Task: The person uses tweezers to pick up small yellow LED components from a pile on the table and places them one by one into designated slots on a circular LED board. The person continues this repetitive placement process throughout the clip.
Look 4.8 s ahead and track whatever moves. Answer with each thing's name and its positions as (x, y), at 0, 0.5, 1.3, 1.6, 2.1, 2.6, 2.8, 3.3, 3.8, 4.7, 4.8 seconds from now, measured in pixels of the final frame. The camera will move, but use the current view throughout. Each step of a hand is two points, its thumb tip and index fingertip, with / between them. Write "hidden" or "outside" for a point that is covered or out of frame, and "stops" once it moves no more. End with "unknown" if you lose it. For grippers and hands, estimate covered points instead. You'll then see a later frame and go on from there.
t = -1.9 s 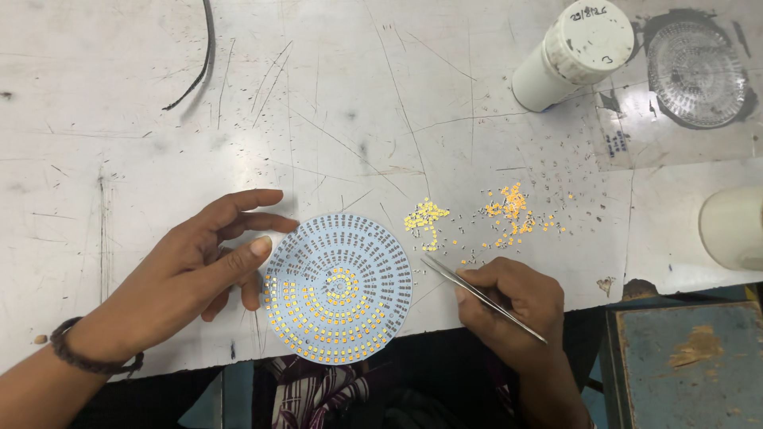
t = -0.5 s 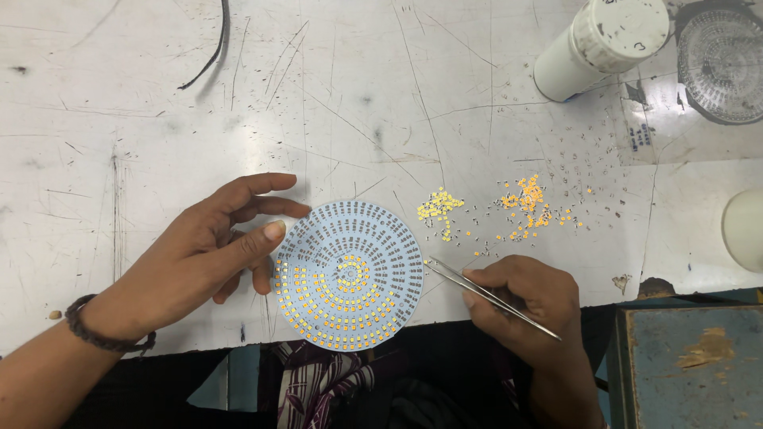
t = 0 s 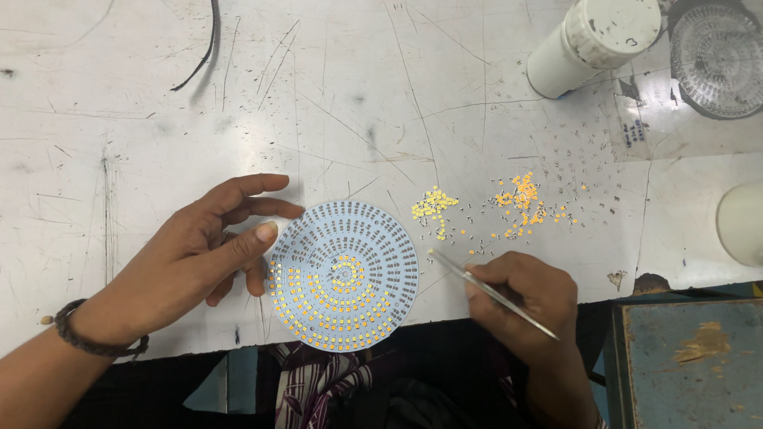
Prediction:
metal tweezers: (494, 294) (499, 291) (485, 311) (447, 318) (446, 306) (524, 274) (513, 271) (506, 271) (502, 290) (507, 262) (513, 259)
tiny yellow LED chip: (430, 251) (440, 243) (413, 277) (373, 286) (373, 285) hidden hidden hidden hidden hidden hidden
tiny yellow LED chip: hidden hidden hidden hidden hidden hidden hidden (437, 229) (423, 260) hidden hidden
right hand: (471, 285)/(477, 270) (477, 280)/(485, 266) (459, 307)/(459, 290) (424, 316)/(429, 297) (424, 310)/(417, 287) (501, 263)/(503, 250) (489, 263)/(492, 247) (481, 267)/(485, 250) (472, 291)/(465, 274) (480, 258)/(482, 240) (491, 250)/(499, 234)

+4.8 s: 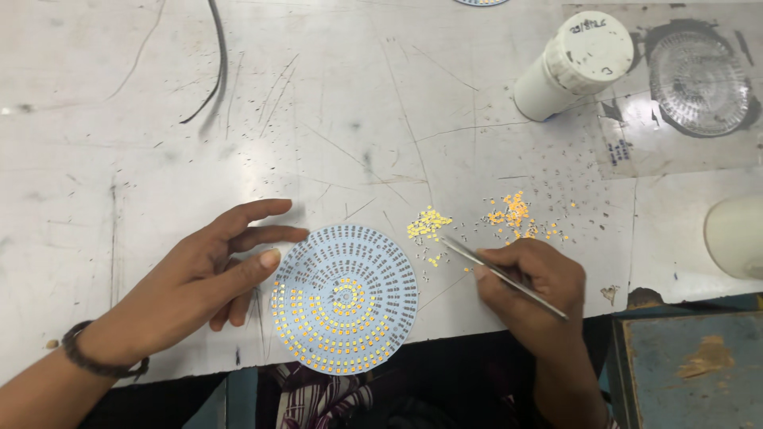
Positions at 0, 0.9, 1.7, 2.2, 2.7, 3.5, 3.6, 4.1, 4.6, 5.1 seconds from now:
metal tweezers: (503, 276) (491, 285) (440, 308) (460, 306) (491, 267) (491, 268) (491, 268) (457, 304) (440, 307) (512, 284)
tiny yellow LED chip: hidden (425, 253) (369, 304) hidden hidden hidden hidden hidden hidden hidden
left hand: (273, 254)/(286, 210) (278, 257)/(290, 208) (296, 276)/(301, 215) (290, 283)/(297, 217) (293, 278)/(304, 215) (291, 275)/(301, 219) (292, 275)/(303, 217) stops
right hand: (482, 268)/(489, 252) (467, 283)/(468, 264) (421, 314)/(415, 300) (435, 307)/(433, 286) (471, 265)/(473, 250) (470, 266)/(472, 252) (469, 267)/(473, 252) (438, 313)/(432, 293) (420, 317)/(413, 297) (489, 282)/(487, 267)

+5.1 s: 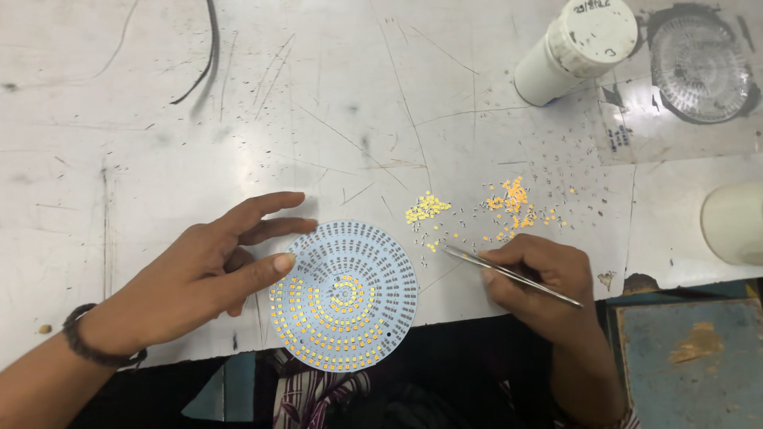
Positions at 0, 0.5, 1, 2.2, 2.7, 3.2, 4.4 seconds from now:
metal tweezers: (513, 275) (497, 277) (456, 328) (472, 350) (451, 336) (472, 334) (552, 280)
circular light-blue LED board: (343, 296) (343, 296) (343, 296) (341, 288) (339, 292) (339, 292) (329, 258)
left hand: (285, 264)/(297, 200) (290, 261)/(299, 200) (292, 261)/(297, 201) (298, 261)/(300, 195) (299, 263)/(300, 198) (296, 259)/(297, 193) (208, 200)/(220, 185)
right hand: (489, 273)/(487, 257) (475, 279)/(477, 258) (433, 327)/(434, 310) (448, 337)/(453, 324) (427, 330)/(430, 314) (447, 326)/(448, 311) (543, 280)/(528, 265)

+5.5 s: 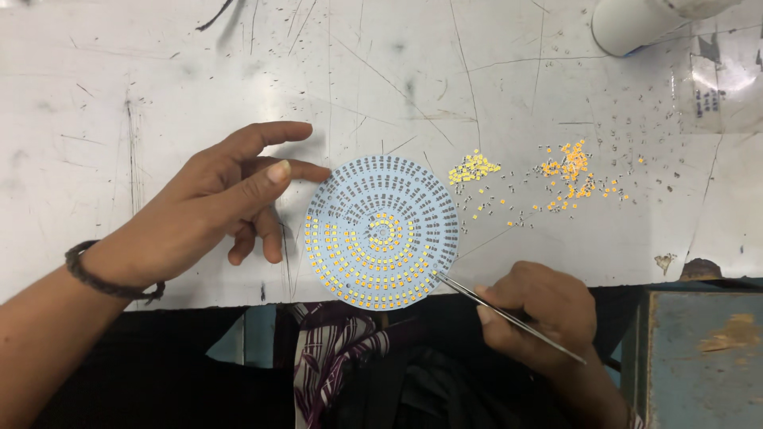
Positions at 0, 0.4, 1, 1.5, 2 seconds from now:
metal tweezers: (510, 318) (496, 328) (547, 294) (540, 273) (541, 287)
tiny yellow LED chip: hidden hidden hidden (480, 217) (469, 233)
right hand: (484, 307)/(492, 294) (472, 312)/(483, 302) (525, 280)/(532, 262) (514, 261)/(524, 241) (512, 276)/(519, 258)

